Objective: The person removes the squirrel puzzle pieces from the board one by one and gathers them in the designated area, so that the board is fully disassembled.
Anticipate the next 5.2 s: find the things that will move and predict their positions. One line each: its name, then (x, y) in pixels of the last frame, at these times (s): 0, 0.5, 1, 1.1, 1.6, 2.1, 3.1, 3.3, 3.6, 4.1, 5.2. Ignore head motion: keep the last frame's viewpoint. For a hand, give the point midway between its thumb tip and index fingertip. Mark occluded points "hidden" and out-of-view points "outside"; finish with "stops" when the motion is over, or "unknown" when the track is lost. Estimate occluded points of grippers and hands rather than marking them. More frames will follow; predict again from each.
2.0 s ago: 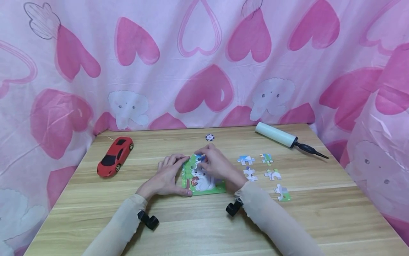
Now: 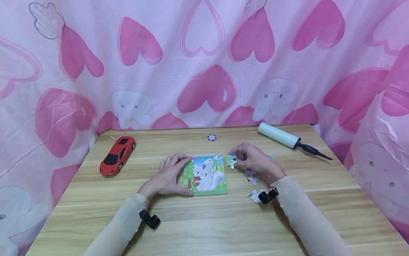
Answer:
right hand: (232, 160) (232, 161) (232, 159) (231, 157) (215, 153) (200, 161) (193, 173) stops

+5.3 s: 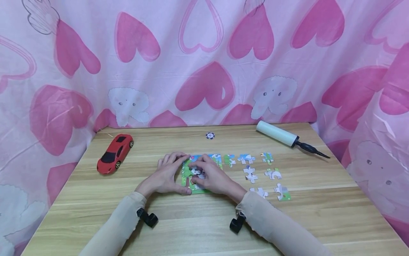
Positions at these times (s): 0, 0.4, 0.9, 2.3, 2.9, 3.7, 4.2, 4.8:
squirrel face edge puzzle piece: (194, 171) (193, 172) (193, 171) (219, 148) (235, 161) (234, 174) stops
right hand: (189, 174) (189, 174) (189, 173) (216, 150) (234, 163) (231, 177) stops

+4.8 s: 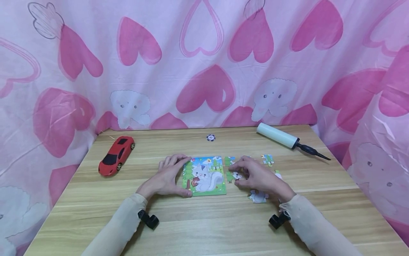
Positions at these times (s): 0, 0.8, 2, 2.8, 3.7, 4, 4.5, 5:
tree trunk and acorn puzzle piece: (193, 183) (193, 183) (193, 183) (194, 183) (194, 182) (196, 178) (207, 162) (221, 144)
right hand: (233, 178) (228, 165) (194, 182) (193, 186) (194, 184) (196, 179) (206, 162) (223, 146)

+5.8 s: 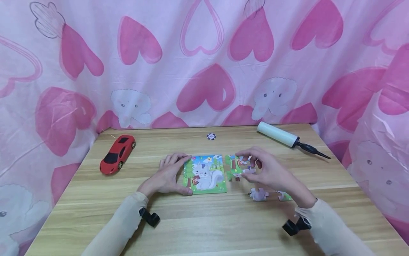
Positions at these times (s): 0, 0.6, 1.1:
tree trunk and acorn puzzle piece: (243, 167) (237, 190) (237, 192)
right hand: (240, 167) (237, 190) (238, 193)

